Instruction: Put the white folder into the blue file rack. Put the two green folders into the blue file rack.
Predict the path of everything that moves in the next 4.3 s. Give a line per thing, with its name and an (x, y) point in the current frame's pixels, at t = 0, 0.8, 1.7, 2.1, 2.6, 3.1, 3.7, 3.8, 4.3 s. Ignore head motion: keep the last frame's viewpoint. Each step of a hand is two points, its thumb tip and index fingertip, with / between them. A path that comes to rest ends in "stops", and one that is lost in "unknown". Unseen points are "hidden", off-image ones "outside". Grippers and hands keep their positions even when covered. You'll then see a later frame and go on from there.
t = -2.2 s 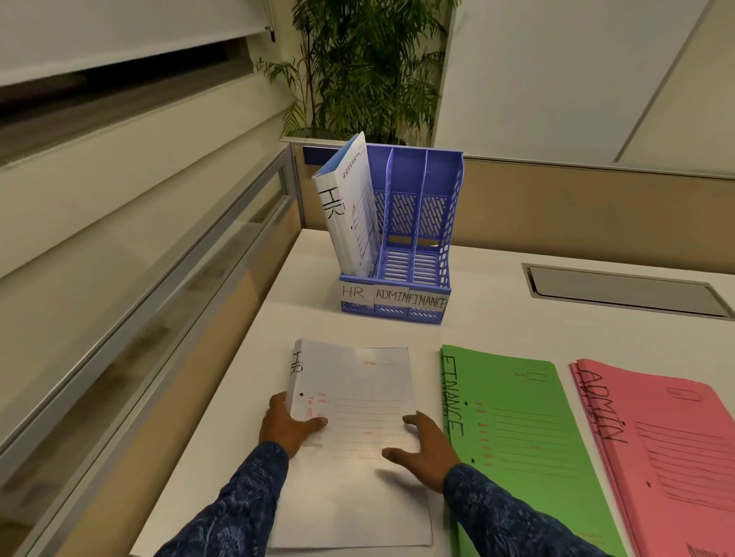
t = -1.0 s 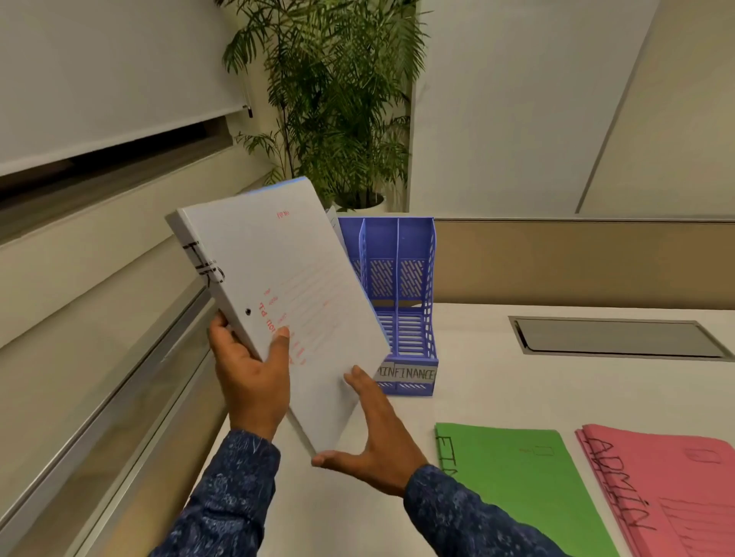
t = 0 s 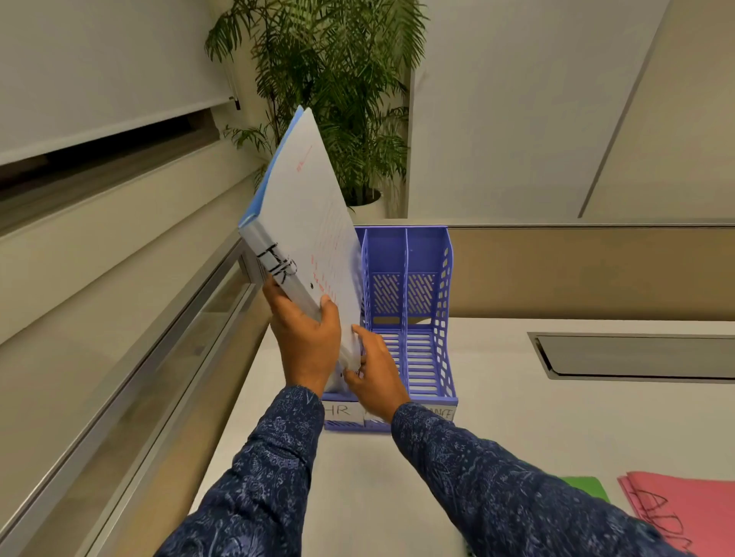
white HR folder: (308, 241) (335, 307) (336, 314) stops
green FINANCE folder: (586, 487) (586, 487) (586, 487) (586, 487) outside outside outside (484, 550) (382, 337)
left hand: (325, 296)/(279, 265) (330, 324)/(297, 288) outside/(380, 503) outside outside outside outside outside/(419, 548) (376, 401)/(357, 376)
right hand: (341, 369)/(352, 328) (348, 392)/(363, 355) outside/(507, 519) outside outside outside (566, 550)/(572, 495) (550, 519)/(552, 467) (437, 453)/(458, 381)

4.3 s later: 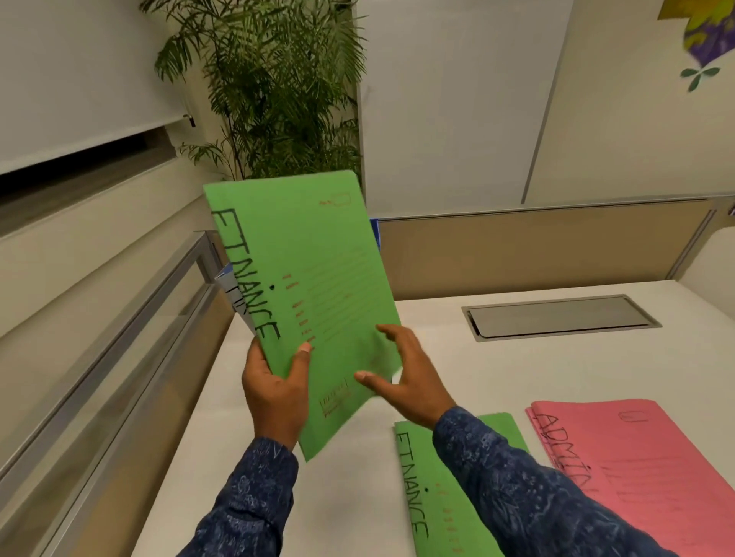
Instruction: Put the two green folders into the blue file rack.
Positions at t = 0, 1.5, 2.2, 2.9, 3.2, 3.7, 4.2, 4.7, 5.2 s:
green FINANCE folder: (310, 299) (331, 250) (327, 251) (350, 280) (350, 287) stops
green FINANCE folder: (454, 500) (454, 500) (454, 500) (454, 500) (454, 500) (454, 500) (484, 536) (479, 502) (392, 338)
left hand: (305, 344)/(288, 326) (352, 298)/(329, 284) (362, 311)/(336, 297) (366, 338)/(336, 314) (376, 387)/(344, 357) (413, 503)/(375, 462) (452, 545)/(417, 506) (442, 499)/(413, 456) (384, 385)/(360, 359)
right hand: (353, 377)/(372, 328) (354, 352)/(362, 312) (356, 344)/(367, 313) (362, 360)/(375, 320) (401, 402)/(416, 355) (481, 518)/(505, 461) (507, 551)/(540, 506) (494, 527)/(527, 485) (389, 487)/(421, 394)

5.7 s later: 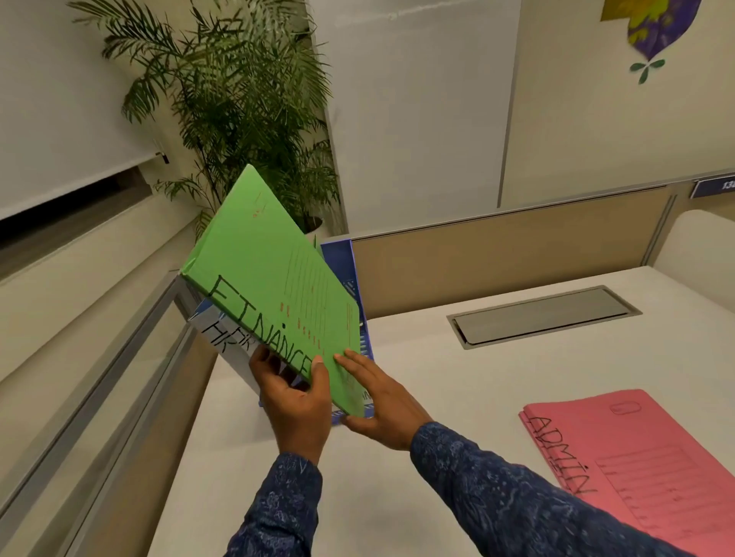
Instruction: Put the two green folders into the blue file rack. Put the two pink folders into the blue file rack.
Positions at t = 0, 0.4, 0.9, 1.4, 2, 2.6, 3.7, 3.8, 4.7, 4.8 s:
green FINANCE folder: (281, 293) (300, 258) (330, 285) (341, 282) (342, 304) (342, 310) stops
pink ADMIN folder: (637, 469) (637, 469) (637, 469) (637, 469) (637, 469) (637, 469) (637, 469) (637, 469) (620, 499) (623, 490)
left hand: (317, 361)/(281, 337) (321, 309)/(302, 292) (335, 309)/(305, 285) (344, 323)/(316, 298) (346, 353)/(322, 324) (362, 415)/(335, 377) outside/(470, 487) (539, 552)/(498, 485) (645, 508)/(614, 477) (643, 506)/(615, 472)
right hand: (340, 416)/(338, 351) (338, 372)/(337, 321) (345, 372)/(354, 329) (348, 376)/(356, 340) (345, 384)/(357, 334) (380, 415)/(393, 359) outside/(600, 485) (616, 543)/(629, 477) (696, 553)/(705, 482) (697, 541)/(711, 476)

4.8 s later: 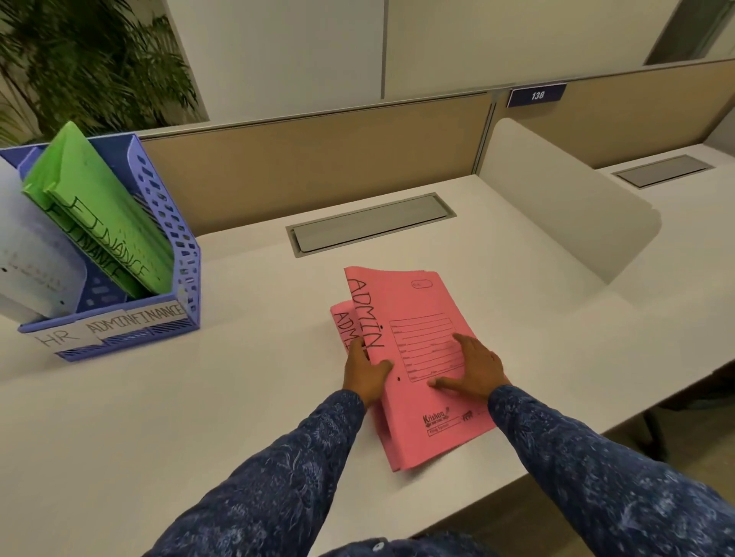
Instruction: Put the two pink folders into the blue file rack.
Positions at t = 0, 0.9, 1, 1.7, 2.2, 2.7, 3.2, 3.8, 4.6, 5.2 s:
pink ADMIN folder: (423, 358) (249, 380) (211, 392) outside outside outside (28, 219) (46, 247) stops
left hand: (389, 362)/(376, 341) (142, 407)/(115, 382) (95, 424)/(65, 398) outside outside outside outside (65, 352)/(31, 331) (250, 428)/(227, 393) (370, 410)/(349, 369)
right hand: (429, 380)/(456, 334) (241, 363)/(270, 346) (210, 374)/(252, 343) outside outside/(14, 282) (47, 304)/(66, 270) (58, 311)/(75, 286) (118, 353)/(135, 317) (313, 411)/(343, 363) (431, 377)/(467, 343)

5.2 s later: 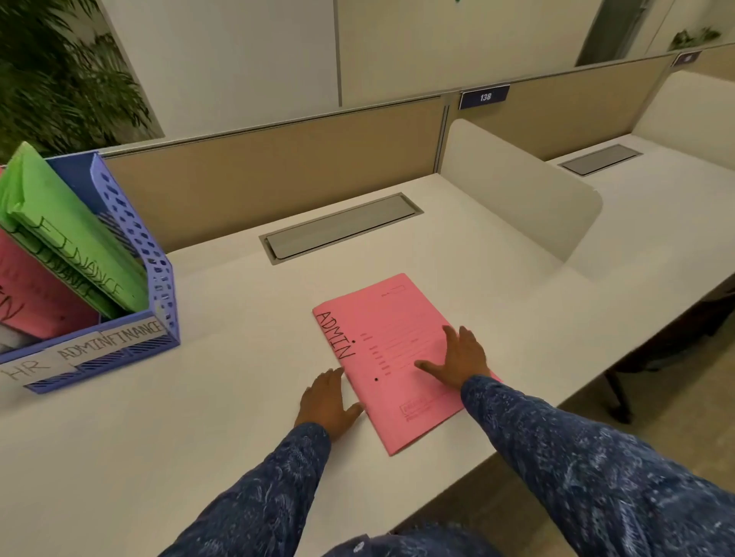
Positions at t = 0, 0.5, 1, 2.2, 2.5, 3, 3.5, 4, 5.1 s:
pink ADMIN folder: (396, 356) (396, 354) (376, 352) (18, 419) outside outside outside (32, 223) (58, 219)
left hand: (362, 400)/(338, 365) (379, 359)/(345, 353) (350, 356)/(325, 333) outside outside outside outside outside outside
right hand: (416, 363)/(447, 327) (423, 354)/(449, 330) (396, 340)/(423, 331) (24, 376)/(54, 331) outside outside (41, 328)/(65, 293) (70, 320)/(87, 308) (55, 323)/(88, 318)

